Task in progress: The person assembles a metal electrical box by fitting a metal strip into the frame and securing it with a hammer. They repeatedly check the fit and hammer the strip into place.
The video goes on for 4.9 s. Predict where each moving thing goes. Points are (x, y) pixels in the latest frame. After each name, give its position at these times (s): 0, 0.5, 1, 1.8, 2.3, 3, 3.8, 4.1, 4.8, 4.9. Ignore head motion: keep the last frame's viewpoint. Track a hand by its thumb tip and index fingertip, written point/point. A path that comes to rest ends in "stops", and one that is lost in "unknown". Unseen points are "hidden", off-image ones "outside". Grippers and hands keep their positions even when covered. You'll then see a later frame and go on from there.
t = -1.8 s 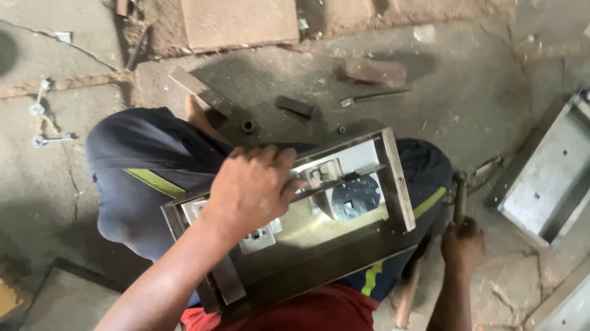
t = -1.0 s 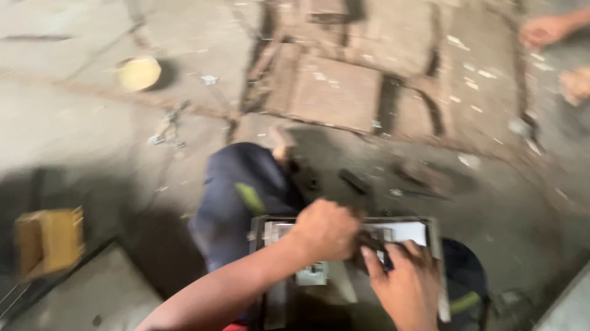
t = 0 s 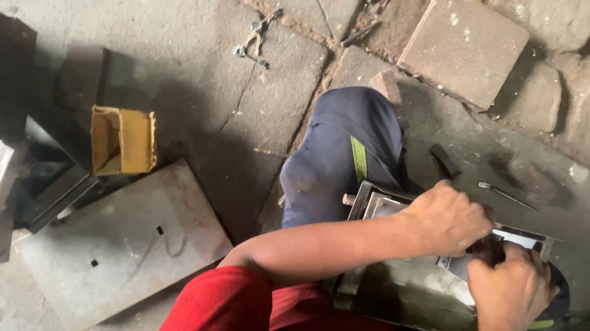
open metal box frame with lock parts: (438, 271) (429, 271) (423, 259) (434, 256) (444, 268) (441, 271) (431, 266) (432, 264) (462, 274) (465, 274)
angled metal strip: (447, 234) (442, 234) (427, 228) (438, 232) (442, 235) (443, 239) (432, 235) (434, 235) (467, 243) (470, 241)
left hand: (468, 241)/(465, 231) (465, 233)/(471, 218) (486, 221)/(481, 219) (482, 225)/(491, 217) (469, 226)/(491, 216) (494, 230)/(476, 219) (492, 242)/(478, 218) (464, 243)/(500, 204) (483, 229)/(511, 220) (473, 240)/(484, 228)
right hand: (487, 256)/(499, 260) (483, 257)/(499, 251) (491, 261)/(478, 254) (490, 262)/(475, 249) (498, 254)/(488, 252) (490, 246)/(497, 264) (487, 257)/(490, 265) (523, 266)/(526, 256) (507, 252)/(514, 246) (513, 255)/(519, 245)

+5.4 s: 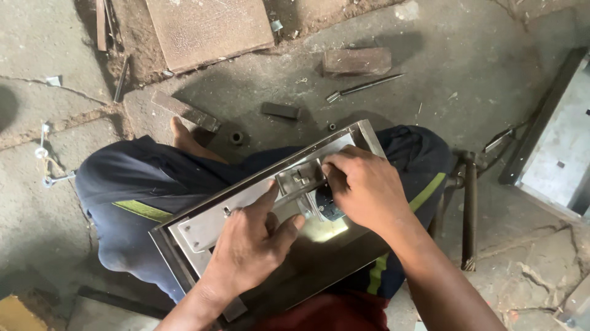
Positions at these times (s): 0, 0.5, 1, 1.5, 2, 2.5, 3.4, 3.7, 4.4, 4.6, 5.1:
open metal box frame with lock parts: (284, 225) (280, 232) (272, 229) (279, 228) (279, 228) (284, 222) (283, 228) (281, 228) (278, 238) (279, 238) (272, 235)
ball-peen hammer: (470, 210) (470, 210) (470, 210) (470, 210) (470, 210) (462, 197) (431, 214) (360, 222) (364, 221) (353, 215) (376, 210)
left hand: (298, 223)/(277, 181) (270, 210)/(275, 190) (271, 216)/(270, 185) (289, 168)/(272, 133) (286, 184)/(282, 172) (282, 191)/(278, 167) (280, 198)/(275, 177) (282, 198)/(275, 178) (282, 197)/(266, 183) (281, 196)/(266, 180) (278, 203)/(274, 167)
right hand: (325, 168)/(325, 165) (314, 172)/(316, 159) (300, 173)/(310, 151) (299, 183)/(318, 153) (313, 175)/(328, 143) (446, 209)/(461, 205) (423, 246)/(434, 194) (364, 256)/(369, 210) (368, 237)/(350, 204) (376, 245)/(361, 209) (378, 242)/(384, 196)

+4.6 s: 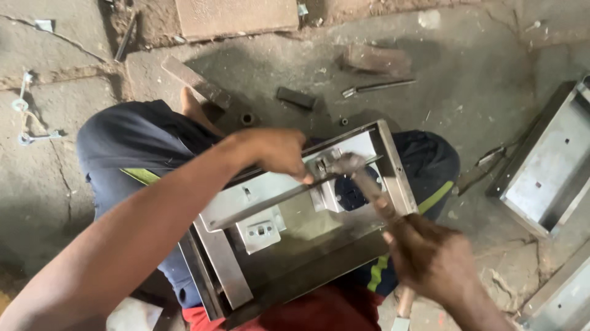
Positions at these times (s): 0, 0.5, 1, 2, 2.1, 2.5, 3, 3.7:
ball-peen hammer: (383, 207) (408, 204) (453, 231) (361, 215) (396, 219) (398, 231) (395, 231) (385, 223)
left hand: (307, 178)/(288, 160) (306, 185)/(298, 148) (307, 177)/(296, 145) (302, 186)/(290, 161) (302, 188)/(292, 162) (296, 195)/(286, 164) (310, 180)/(288, 162) (307, 184)/(288, 159)
right hand: (399, 239)/(394, 202) (405, 236)/(418, 192) (448, 250)/(455, 203) (366, 254)/(372, 212) (382, 252)/(395, 229) (373, 257)/(383, 226) (390, 258)/(394, 228) (388, 241)/(381, 216)

